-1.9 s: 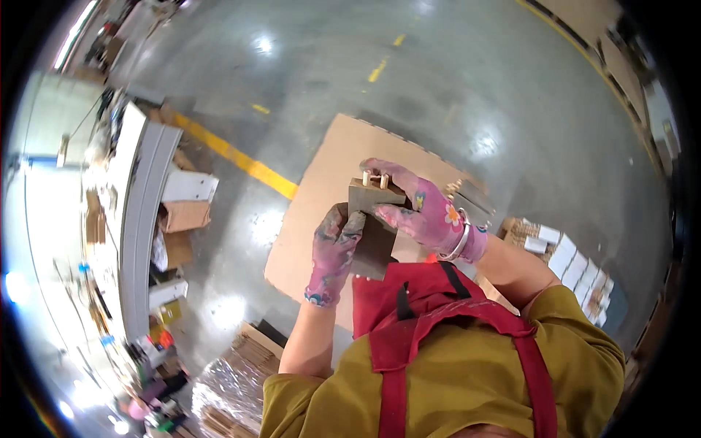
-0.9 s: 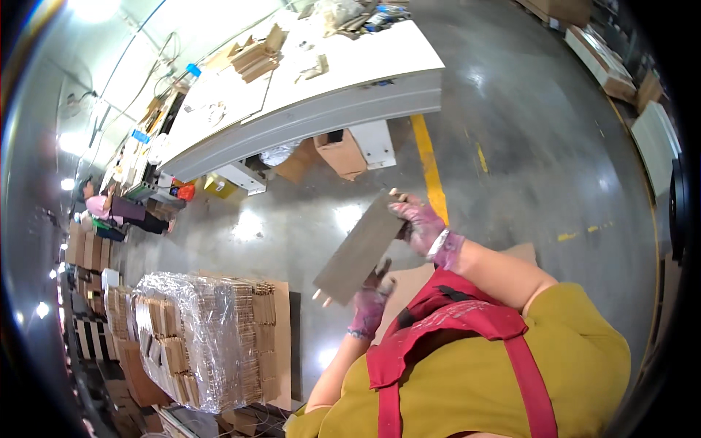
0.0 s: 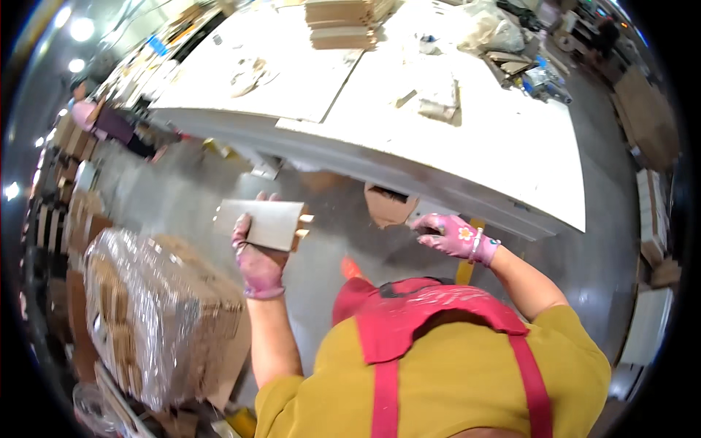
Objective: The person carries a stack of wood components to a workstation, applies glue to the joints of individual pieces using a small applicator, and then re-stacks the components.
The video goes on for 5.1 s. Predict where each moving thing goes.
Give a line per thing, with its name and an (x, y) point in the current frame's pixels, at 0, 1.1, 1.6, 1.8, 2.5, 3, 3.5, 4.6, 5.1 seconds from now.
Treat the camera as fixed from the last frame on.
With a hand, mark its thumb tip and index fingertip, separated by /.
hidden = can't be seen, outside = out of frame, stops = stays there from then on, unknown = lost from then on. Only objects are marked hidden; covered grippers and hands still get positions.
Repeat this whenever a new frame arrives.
gray wooden board with dowels: (261, 223) (284, 90) (296, 78) (297, 77) (294, 57) (297, 66) (298, 70) (298, 58) (296, 64)
flat metal scraper blade: hidden (397, 105) (328, 81) (330, 82) (325, 65) (315, 71) hidden hidden hidden
left hand: (245, 220)/(262, 197) (280, 81)/(297, 82) (294, 71)/(309, 73) (294, 69)/(309, 72) (291, 49)/(307, 50) (296, 58)/(310, 58) (299, 61)/(313, 66) (301, 52)/(310, 54) (298, 57)/(307, 58)
right hand: (424, 238)/(417, 225) (392, 103)/(395, 100) (325, 74)/(330, 71) (328, 77)/(332, 72) (329, 57)/(330, 60) (307, 66)/(319, 64) (315, 75)/(318, 75) (357, 96)/(361, 87) (332, 67)/(330, 70)

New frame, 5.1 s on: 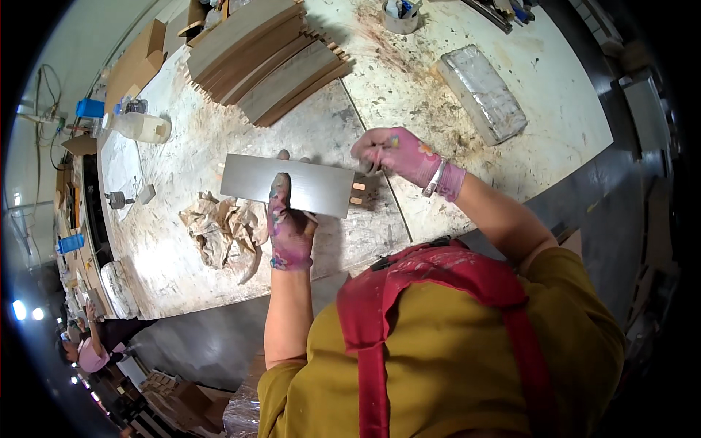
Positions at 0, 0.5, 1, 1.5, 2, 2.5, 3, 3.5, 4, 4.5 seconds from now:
gray wooden board with dowels: (287, 185) (270, 193) (243, 246) (182, 269) (156, 291) (135, 272) (134, 273) (137, 270) (132, 273) (126, 265)
gray sanding block: (146, 195) (146, 195) (146, 195) (146, 195) (146, 195) (125, 238) (127, 249) (130, 268) (135, 244) (140, 224)
left hand: (283, 177)/(286, 157) (262, 190)/(265, 168) (260, 246)/(262, 222) (181, 267)/(192, 251) (157, 286)/(165, 269) (135, 271)/(138, 257) (135, 275)/(139, 261) (143, 275)/(147, 257) (135, 274)/(143, 257) (133, 268)/(131, 250)
right hand: (361, 162)/(354, 162) (346, 174)/(339, 152) (282, 205)/(277, 193) (221, 224)/(212, 201) (154, 205)/(148, 189) (131, 238)/(122, 227) (133, 243)/(120, 238) (136, 254)/(124, 262) (141, 233)/(129, 232) (149, 227)/(138, 216)

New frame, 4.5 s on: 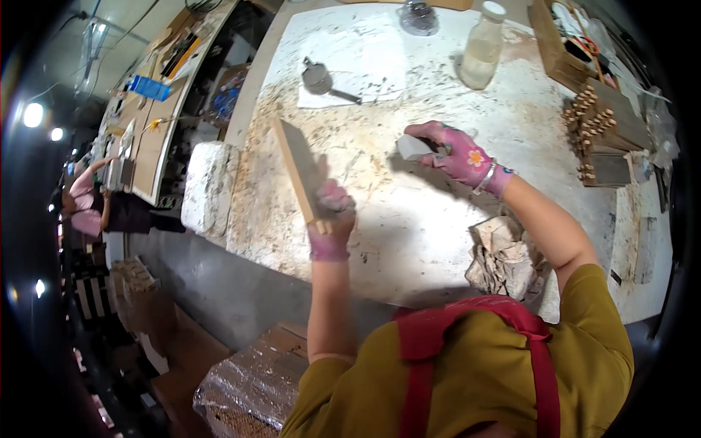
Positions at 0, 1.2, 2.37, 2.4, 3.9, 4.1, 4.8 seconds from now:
gray wooden board with dowels: (300, 173) (362, 178) (410, 230) (410, 230) (390, 200) (384, 193) (478, 215)
gray sanding block: (414, 147) (401, 166) (383, 186) (385, 186) (392, 111) (399, 111) (399, 111)
left hand: (318, 187)/(326, 159) (375, 192)/(387, 184) (398, 197)/(398, 188) (399, 196)/(399, 188) (349, 193)/(354, 174) (342, 192)/(343, 173) (441, 169)/(450, 152)
right hand: (423, 162)/(411, 133) (417, 179)/(389, 161) (385, 198)/(391, 167) (388, 197)/(394, 165) (396, 119)/(396, 94) (456, 158)/(451, 125) (550, 256)/(553, 217)

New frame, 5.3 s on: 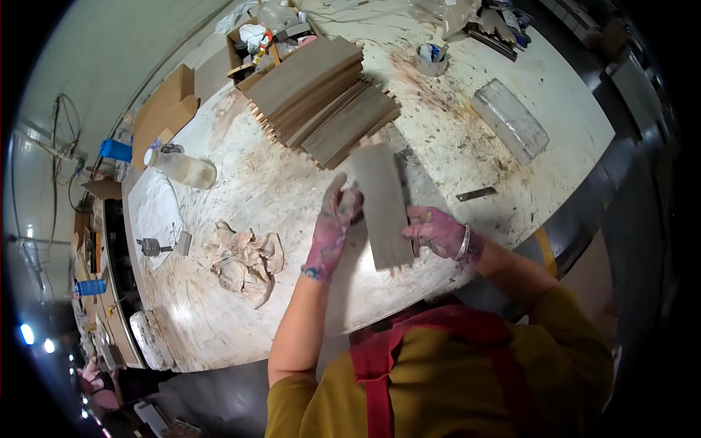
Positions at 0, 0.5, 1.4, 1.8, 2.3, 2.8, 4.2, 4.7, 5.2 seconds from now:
gray wooden board with dowels: (382, 206) (369, 138) (355, 128) (368, 190) (370, 233) stops
small stack of doweled boards: (350, 128) (350, 128) (362, 137) (372, 196) (371, 235) stops
thick stack of doweled boards: (305, 81) (305, 81) (305, 81) (305, 81) (305, 81) (305, 81) (300, 87) (330, 145) (346, 185)
left hand: (352, 203)/(345, 182) (341, 196)/(348, 188) (317, 167)/(319, 161) (329, 234)/(321, 215) (275, 227)/(272, 213) (239, 103)/(254, 116) (242, 98)/(260, 106) (268, 177)/(254, 154) (327, 230)/(295, 197)
right hand: (403, 230)/(391, 221) (373, 163)/(371, 160) (388, 97)/(387, 97) (413, 161)/(408, 154) (418, 189)/(414, 161) (349, 36)/(341, 35) (329, 52)/(328, 54) (371, 117)/(365, 95) (395, 194)/(382, 145)

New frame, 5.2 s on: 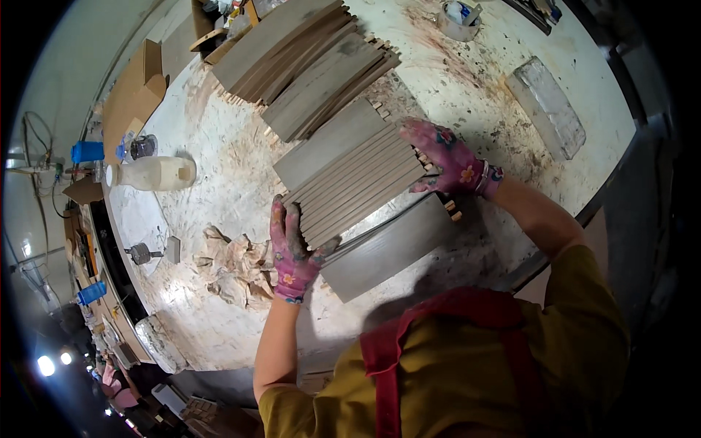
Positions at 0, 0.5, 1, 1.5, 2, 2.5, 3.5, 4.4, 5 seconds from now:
thick stack of doweled boards: (356, 184) (353, 183) (372, 244) (383, 261) stops
gray wooden board with dowels: (326, 142) (326, 142) (326, 142) (326, 142) (334, 143) (340, 178) (396, 272) stops
pair of narrow wooden slats: hidden hidden hidden hidden (324, 87) (324, 87) (328, 97) (337, 145) (353, 154)
gray wooden board with dowels: hidden hidden hidden hidden hidden hidden (332, 109) (340, 186) (340, 186)
left hand: (333, 234)/(292, 203) (329, 229)/(288, 177) (290, 272)/(304, 256) (302, 285)/(299, 249) (304, 187)/(283, 154) (293, 235)/(277, 186) (290, 159)/(263, 119) (310, 187)/(296, 167) (266, 166)/(282, 164)
right hand: (414, 188)/(399, 129) (410, 177)/(380, 111) (437, 184)/(427, 173) (452, 218)/(433, 191) (406, 144)/(391, 96) (416, 156)/(369, 124) (394, 70)/(371, 43) (385, 121)/(369, 97) (399, 120)/(387, 124)

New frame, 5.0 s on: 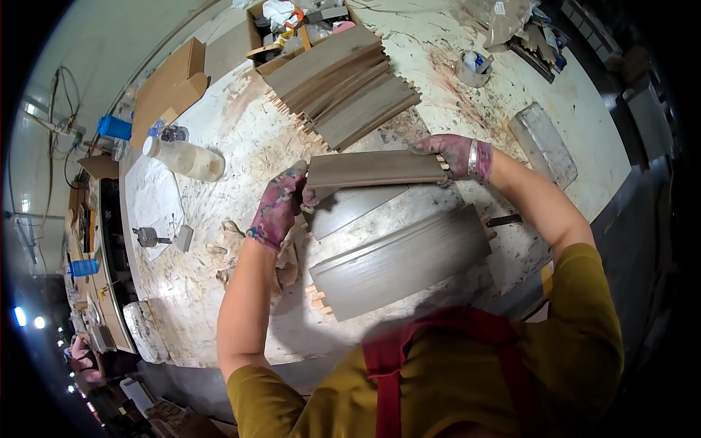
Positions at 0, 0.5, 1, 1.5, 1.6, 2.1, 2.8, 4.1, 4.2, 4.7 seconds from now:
pair of narrow wooden slats: (375, 171) (368, 175) (461, 114) (519, 82) (513, 82) stops
bundle of doweled boards: (367, 112) (367, 112) (367, 112) (367, 112) (367, 112) (360, 113) (384, 136) (351, 200) (355, 195) (371, 244)
left hand: (298, 171)/(311, 173) (315, 198)/(321, 176) (305, 174)/(297, 154) (296, 162)/(292, 154) (291, 157)/(295, 153) (307, 141)/(313, 146) (328, 166)/(316, 132) (299, 216)/(305, 212) (300, 216)/(307, 209) (269, 268)/(278, 255)
right hand: (414, 150)/(403, 153) (420, 174)/(406, 151) (480, 140)/(482, 112) (520, 87)/(534, 73) (492, 88)/(500, 72) (388, 83)/(399, 97) (426, 146)/(425, 114) (387, 175)/(392, 151) (388, 167)/(396, 152) (461, 194)/(442, 166)

